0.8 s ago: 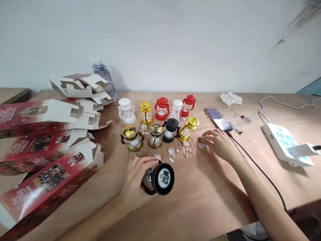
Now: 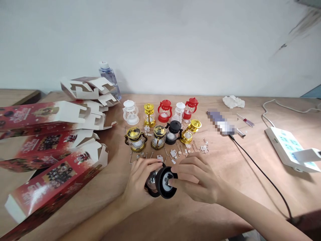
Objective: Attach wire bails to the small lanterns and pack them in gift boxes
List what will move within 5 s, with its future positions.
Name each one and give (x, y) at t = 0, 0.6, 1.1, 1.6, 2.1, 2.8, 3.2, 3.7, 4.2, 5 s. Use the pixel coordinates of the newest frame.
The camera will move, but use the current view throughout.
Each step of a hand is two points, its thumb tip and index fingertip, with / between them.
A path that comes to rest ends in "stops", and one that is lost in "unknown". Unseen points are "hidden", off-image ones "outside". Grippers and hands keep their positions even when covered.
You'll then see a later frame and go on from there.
white battery cover: (204, 149) (204, 149) (204, 149) (204, 149) (204, 149) (204, 149) (204, 149) (203, 150) (200, 152) (160, 193)
left hand: (160, 179)/(162, 166) (160, 180)/(162, 166) (160, 180)/(162, 166) (159, 180)/(163, 167) (161, 180)/(162, 166) (165, 187)/(162, 168) (162, 188)/(162, 168) (160, 186)/(161, 168) (164, 188)/(162, 168) (163, 187)/(162, 169)
right hand: (177, 179)/(168, 185) (211, 145)/(205, 144) (207, 143)/(205, 145) (181, 180)/(173, 183) (177, 182)/(167, 181) (183, 182)/(172, 173) (206, 148)/(201, 146) (202, 146)/(200, 144) (199, 151)/(198, 151) (178, 189)/(173, 194)

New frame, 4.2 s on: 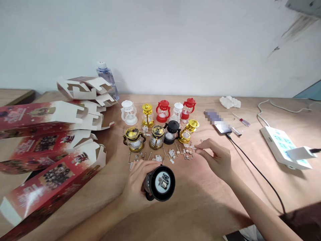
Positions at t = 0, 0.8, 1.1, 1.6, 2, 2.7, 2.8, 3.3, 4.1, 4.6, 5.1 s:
white battery cover: (198, 149) (163, 188) (165, 187) (157, 189) (157, 183) (156, 188) (156, 188) (160, 190) (157, 189) (161, 181) (163, 186)
left hand: (164, 187)/(161, 167) (162, 186)/(161, 168) (163, 186)/(160, 168) (160, 185)/(160, 169) (163, 185)/(160, 168) (162, 184)/(160, 169) (163, 184)/(160, 168) (161, 183)/(160, 172) (161, 190)/(161, 177) (161, 191)/(160, 176) (160, 194)/(162, 178)
right hand: (197, 150)/(196, 150) (177, 187)/(172, 192) (180, 186)/(173, 187) (165, 177)/(158, 180) (165, 184)/(168, 177) (161, 192)/(166, 186) (160, 192)/(164, 189) (160, 190)/(161, 184) (162, 197)/(161, 185) (165, 196)/(158, 175) (168, 204)/(164, 182)

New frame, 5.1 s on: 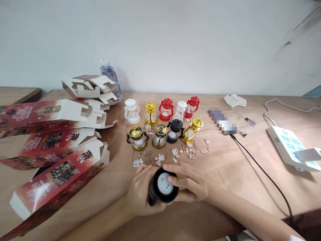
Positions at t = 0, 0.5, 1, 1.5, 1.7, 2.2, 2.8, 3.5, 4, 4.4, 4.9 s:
black mini lantern: (162, 187) (162, 190) (165, 193) (167, 197) (167, 197) (166, 196) (165, 196) (168, 211) (169, 185) (158, 188) (159, 176)
white battery cover: (167, 185) (166, 190) (170, 194) (173, 197) (173, 197) (173, 197) (173, 196) (176, 219) hidden hidden hidden
small plastic pull tab: (207, 141) (207, 141) (207, 141) (207, 142) (206, 143) (182, 207) (177, 202) hidden hidden hidden hidden
left hand: (162, 193)/(165, 177) (164, 197)/(165, 180) (169, 202)/(168, 178) (165, 198)/(167, 179) (171, 208)/(168, 179) unknown
right hand: (171, 203)/(167, 181) (174, 203)/(167, 186) (209, 142)/(205, 140) (207, 142)/(208, 143) (206, 141)/(209, 145) (195, 196)/(190, 203) (178, 194)/(180, 200) (176, 219)/(167, 195) (187, 208)/(191, 180) (171, 206)/(169, 187) (199, 146)/(199, 149)

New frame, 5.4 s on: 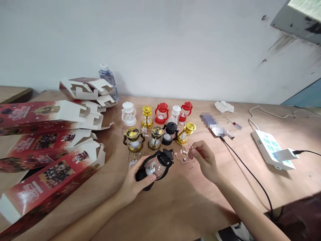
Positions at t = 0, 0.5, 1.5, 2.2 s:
black mini lantern: (154, 169) (155, 171) (159, 178) (160, 180)
bent wire bail: (192, 159) (178, 156) (172, 161) (174, 160)
left hand: (156, 174)/(155, 159) (155, 175)/(158, 159) (158, 186)/(161, 168) (162, 192)/(163, 170)
right hand: (192, 150)/(192, 152) (183, 150)/(180, 153) (178, 158)/(166, 155) (180, 154)/(169, 152)

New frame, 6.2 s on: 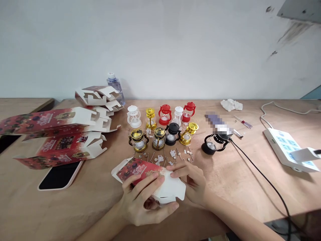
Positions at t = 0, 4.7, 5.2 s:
red printed gift box: (148, 179) (139, 181) (140, 181)
right hand: (176, 177)/(170, 179) (167, 197)/(163, 185) (162, 203)/(163, 181)

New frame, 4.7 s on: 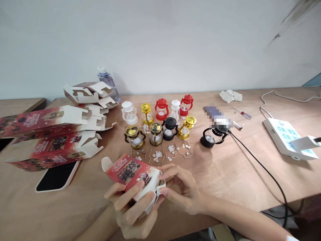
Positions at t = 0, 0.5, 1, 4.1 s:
black mini lantern: (214, 137) (214, 137) (214, 137) (169, 192)
red printed gift box: (134, 179) (135, 180) (142, 169) (161, 184)
right hand: (163, 194)/(159, 182) (159, 200)/(159, 178) (159, 204)/(164, 214) (174, 191)/(176, 160)

